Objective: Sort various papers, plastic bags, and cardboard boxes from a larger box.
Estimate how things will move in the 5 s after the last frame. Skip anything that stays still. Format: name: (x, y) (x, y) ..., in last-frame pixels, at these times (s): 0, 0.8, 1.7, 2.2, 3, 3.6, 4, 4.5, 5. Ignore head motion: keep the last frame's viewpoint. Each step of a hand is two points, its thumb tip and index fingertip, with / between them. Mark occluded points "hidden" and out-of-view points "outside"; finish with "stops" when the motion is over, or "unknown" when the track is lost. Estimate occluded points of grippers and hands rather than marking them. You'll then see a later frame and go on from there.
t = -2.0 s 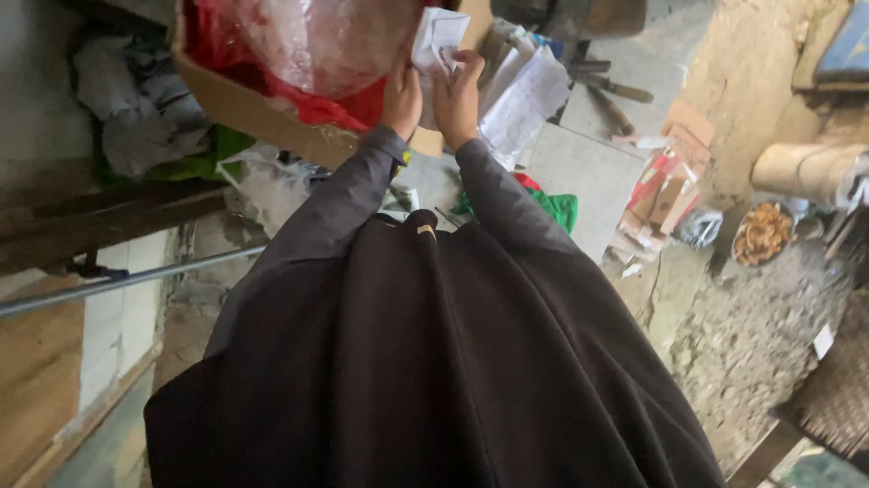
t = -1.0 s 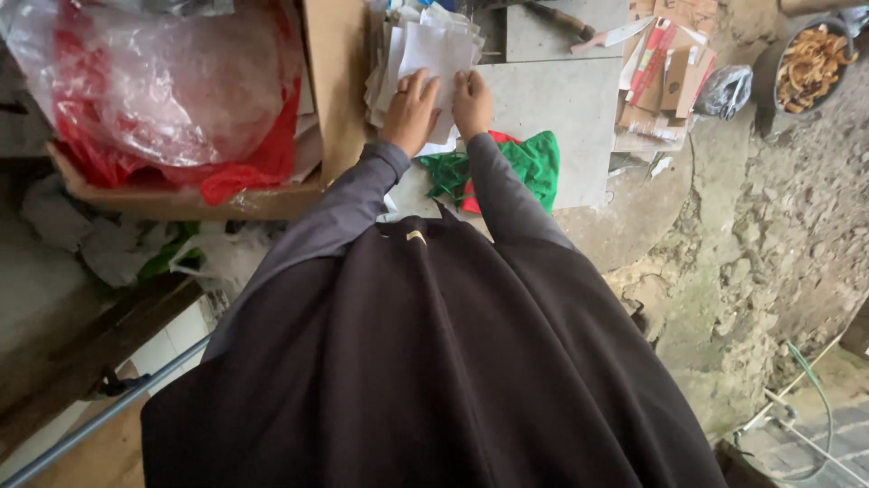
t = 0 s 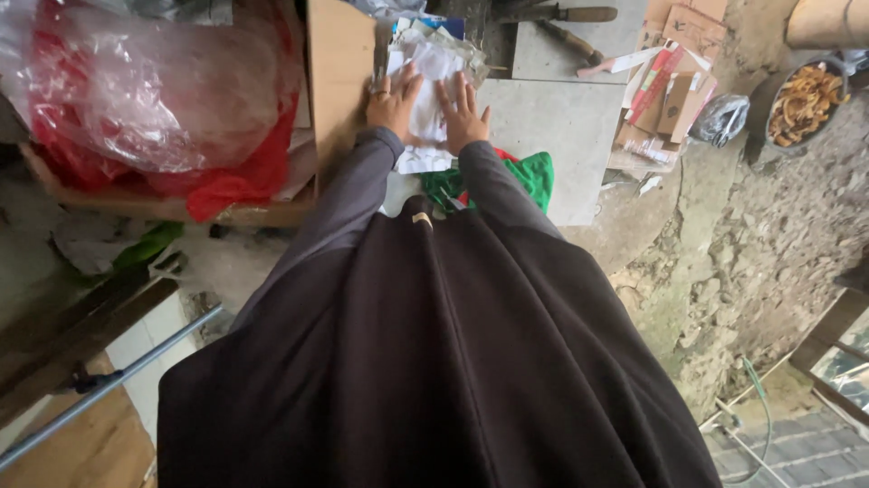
folded white paper: (428, 92) (440, 66) (440, 66) (440, 66) (440, 66) (440, 66) hidden hidden hidden
folded newspaper: (170, 9) hidden (169, 27) (227, 60) (326, 47) (364, 90) (434, 87) (438, 69) (432, 73)
left hand: (420, 126)/(420, 71) (231, 71)/(214, 48) (192, 71)/(190, 54) (274, 83)/(273, 68) (330, 75)/(331, 41) (329, 69)/(330, 69) (397, 65)/(373, 22) (428, 132)/(435, 82) (427, 148)/(433, 76)
right hand: (436, 149)/(438, 79) (276, 68)/(257, 36) (252, 118)/(219, 86) (238, 114)/(237, 66) (338, 93)/(346, 68) (404, 80)/(414, 58) (469, 81)/(487, 75) (447, 102)/(467, 71) (426, 124)/(441, 58)

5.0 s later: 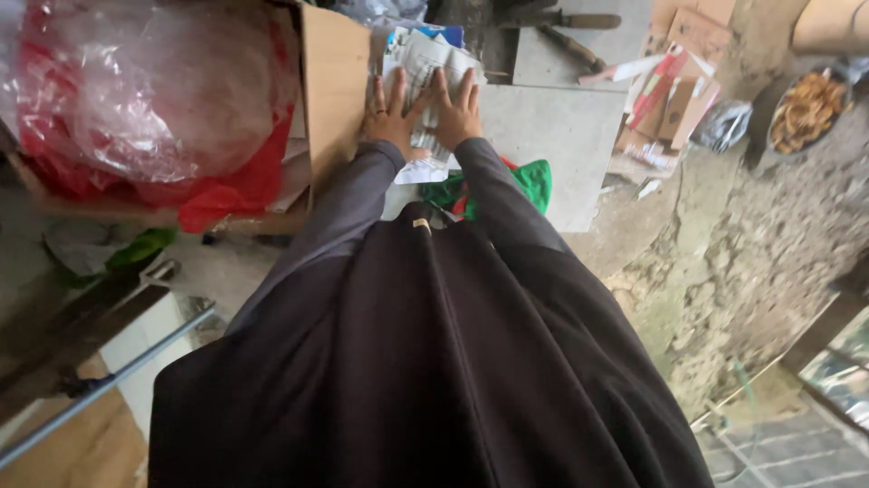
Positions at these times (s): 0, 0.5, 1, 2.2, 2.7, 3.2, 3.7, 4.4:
folded newspaper: (432, 84) (402, 70) (399, 80) (411, 118) stops
small clear plastic bag: hidden hidden (135, 90) (237, 139) (287, 125) (312, 130) (302, 144) (235, 269)
white plastic carrier bag: (198, 268) (198, 268) (198, 268) (198, 268) (198, 268) (198, 268) (198, 268) (258, 264)
left hand: (425, 156)/(432, 86) (387, 115)/(368, 66) (164, 100)/(130, 71) (211, 162)/(169, 126) (264, 149)/(245, 119) (192, 158)/(180, 144) (141, 228)/(125, 225) (241, 258)/(209, 248)
right hand: (425, 131)/(441, 67) (434, 89)/(437, 50) (375, 66)/(383, 58) (270, 132)/(241, 97) (302, 120)/(273, 105) (322, 115)/(311, 93) (313, 128)/(298, 111) (269, 263)/(219, 241)

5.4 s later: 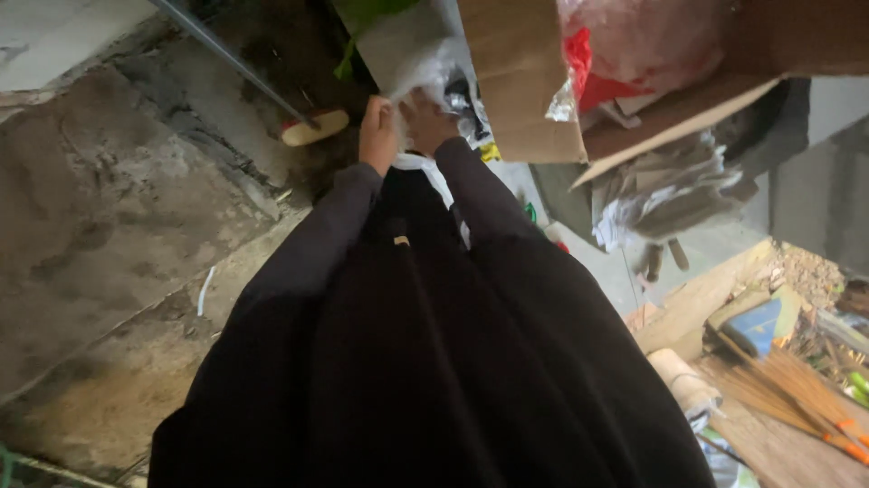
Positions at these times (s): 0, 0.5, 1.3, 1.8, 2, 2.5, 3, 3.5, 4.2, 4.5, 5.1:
bunch of red and clear plastic bags: (631, 47) (631, 47) outside outside outside (639, 7) outside (776, 1) (726, 48) (715, 53) (615, 41)
white plastic carrier bag: (428, 95) (436, 60) (424, 70) (390, 57) stops
left hand: (390, 105)/(391, 106) (400, 95)/(393, 72) (401, 80)/(400, 61) (508, 22)/outside (514, 1)/outside (430, 34)/outside (405, 15)/outside (507, 10)/outside (452, 15)/outside (483, 30)/outside (471, 23)/outside
right hand: (411, 135)/(402, 103) (414, 101)/(401, 70) (553, 14)/outside (591, 8)/outside (534, 70)/(532, 31) (535, 32)/outside (559, 7)/outside (518, 43)/outside (512, 41)/outside (500, 13)/outside (502, 32)/(513, 11)

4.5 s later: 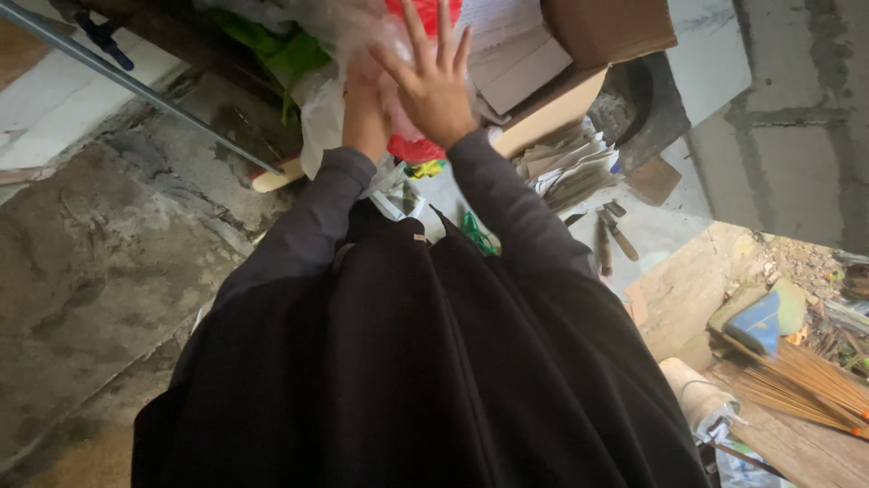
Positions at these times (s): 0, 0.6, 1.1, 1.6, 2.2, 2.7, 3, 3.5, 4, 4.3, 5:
bunch of red and clear plastic bags: (410, 75) (415, 84) (354, 92) (336, 96) (366, 108) (388, 100) (384, 92) (324, 150) (350, 149) (339, 137) (321, 92)
white plastic carrier bag: (322, 125) (322, 125) (322, 125) (322, 125) (322, 125) (322, 125) (317, 124) (328, 132) (325, 142) (324, 140) (322, 113)
left hand: (388, 89)/(385, 50) (378, 84)/(342, 55) (349, 107)/(359, 99) (307, 81)/(308, 76) (355, 112)/(337, 75) (296, 96)/(289, 65) (345, 142)/(296, 132) (298, 151)/(296, 147) (315, 148)/(317, 155) (318, 152)/(294, 129) (316, 110)/(313, 71)
right hand: (394, 72)/(380, 36) (413, 88)/(421, 69) (371, 114)/(365, 82) (372, 102)/(385, 60) (376, 96)/(372, 72) (408, 78)/(409, 78) (409, 91)/(427, 63) (354, 162)/(323, 140) (346, 157)/(356, 140) (338, 137)/(328, 121) (339, 153)/(326, 115)

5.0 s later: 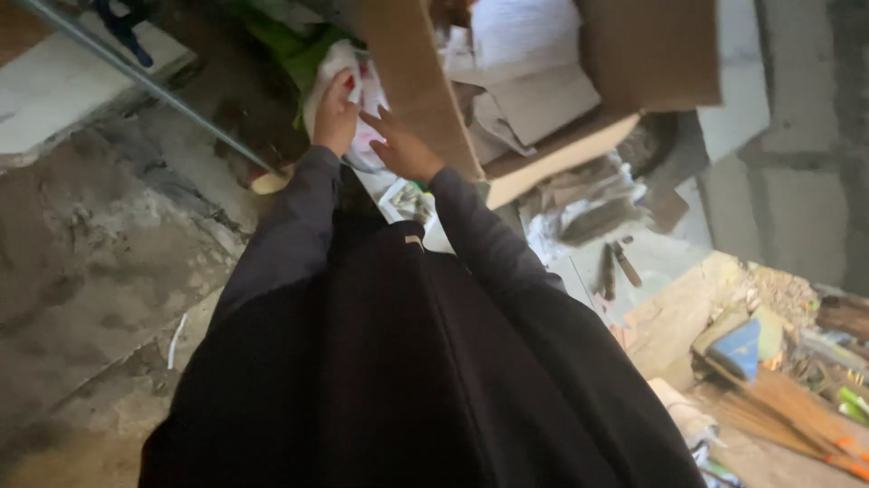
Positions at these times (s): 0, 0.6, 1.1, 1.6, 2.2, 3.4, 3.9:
white plastic carrier bag: (353, 106) (363, 76) stops
stack of handwritten sheets: (523, 34) (523, 34) (520, 27) (526, 48) (512, 42) (601, 186) (589, 193)
left hand: (348, 102)/(349, 64) (432, 50)/(444, 43) (471, 40)/outside outside (483, 30)/(477, 22) (585, 172)/(585, 163) (560, 179)/(565, 161)
right hand: (370, 146)/(361, 108) (497, 77)/(496, 67) (499, 61)/(499, 63) (501, 90)/(502, 92) (506, 75)/(511, 71) (581, 208)/(598, 215) (568, 216)/(583, 224)

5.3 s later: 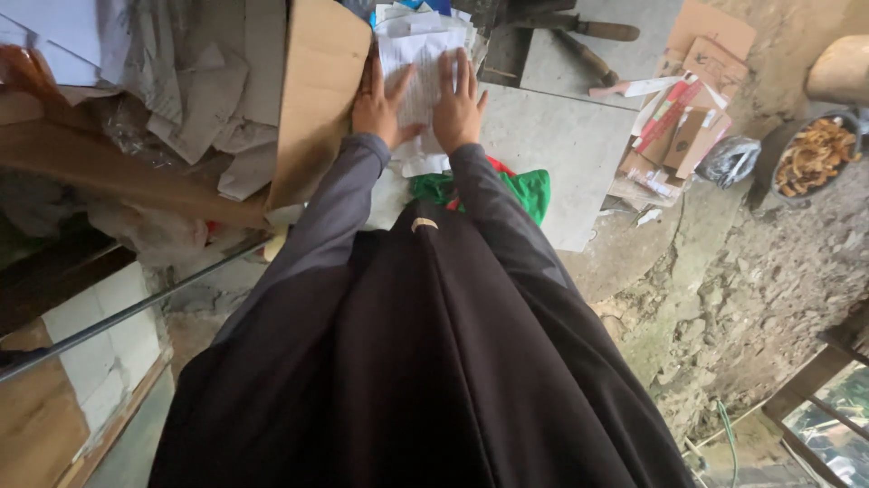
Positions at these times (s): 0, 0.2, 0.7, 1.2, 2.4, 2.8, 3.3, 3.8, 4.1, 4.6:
stack of handwritten sheets: (421, 79) (426, 69) (446, 85) (453, 103) (429, 61) (397, 84) stops
crumpled off-white papers: (197, 102) (197, 102) (197, 102) (197, 102) (197, 102) (197, 102) (213, 66) (161, 75) (164, 76) (239, 107)
left hand: (424, 129)/(413, 61) (423, 122)/(413, 50) (406, 120)/(404, 89) (416, 113)/(366, 62) (402, 97)/(361, 58) (232, 69)/(224, 54) (237, 102)/(202, 85) (153, 66)/(138, 55) (152, 44)/(168, 45) (231, 75)/(216, 56)
right hand: (440, 102)/(445, 49) (427, 102)/(446, 44) (415, 101)/(424, 53) (465, 113)/(509, 95) (444, 79)/(504, 61) (305, 63)/(301, 23) (252, 80)/(228, 38) (196, 58)/(199, 53) (215, 70)/(221, 74) (272, 58)/(278, 45)

